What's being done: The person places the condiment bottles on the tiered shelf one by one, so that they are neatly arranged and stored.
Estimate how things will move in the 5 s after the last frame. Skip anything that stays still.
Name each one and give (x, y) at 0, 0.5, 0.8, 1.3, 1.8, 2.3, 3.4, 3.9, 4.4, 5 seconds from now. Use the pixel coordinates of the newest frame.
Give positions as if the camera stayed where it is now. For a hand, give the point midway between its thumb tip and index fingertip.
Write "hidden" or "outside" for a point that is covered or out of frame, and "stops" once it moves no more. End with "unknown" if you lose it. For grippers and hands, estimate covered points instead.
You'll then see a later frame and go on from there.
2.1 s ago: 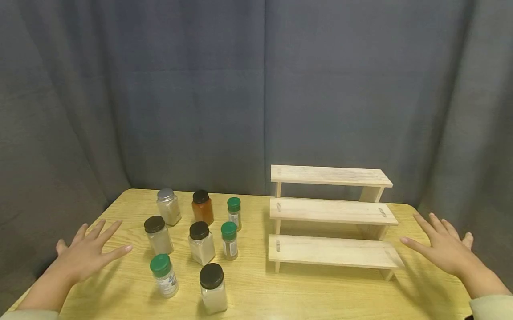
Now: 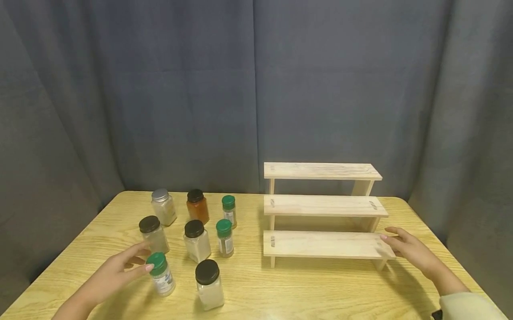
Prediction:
green-capped white spice bottle: (161, 274) (161, 274) (161, 274) (162, 273) (161, 275) (163, 265) (191, 222) (214, 212) (237, 203) (260, 194)
left hand: (161, 246) (166, 251) (170, 255) (170, 256) (169, 256) (171, 246) (197, 209) (219, 200) (241, 190) (262, 181)
right hand: (377, 227) (373, 231) (372, 234) stops

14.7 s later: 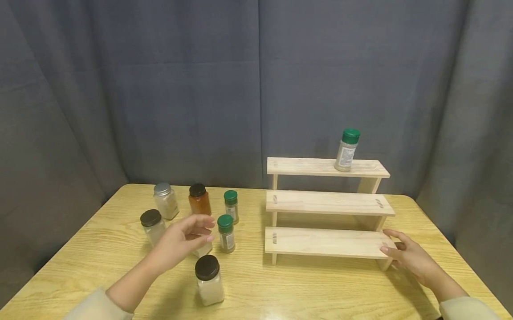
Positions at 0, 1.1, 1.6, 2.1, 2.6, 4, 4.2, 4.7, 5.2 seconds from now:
black-lidded square jar of pale powder: (209, 280) (209, 280) (210, 280) (210, 280) (211, 279) (226, 273) (232, 268) (241, 255) (253, 241)
left hand: (218, 225) (213, 254) (214, 259) (217, 261) (217, 264) (229, 253) (236, 248) (245, 236) (257, 224)

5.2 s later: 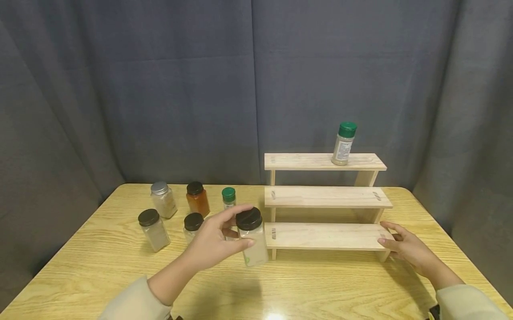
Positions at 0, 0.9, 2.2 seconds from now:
black-lidded square jar of pale powder: (252, 237) (290, 210) (302, 162)
left hand: (255, 221) (292, 194) (303, 150)

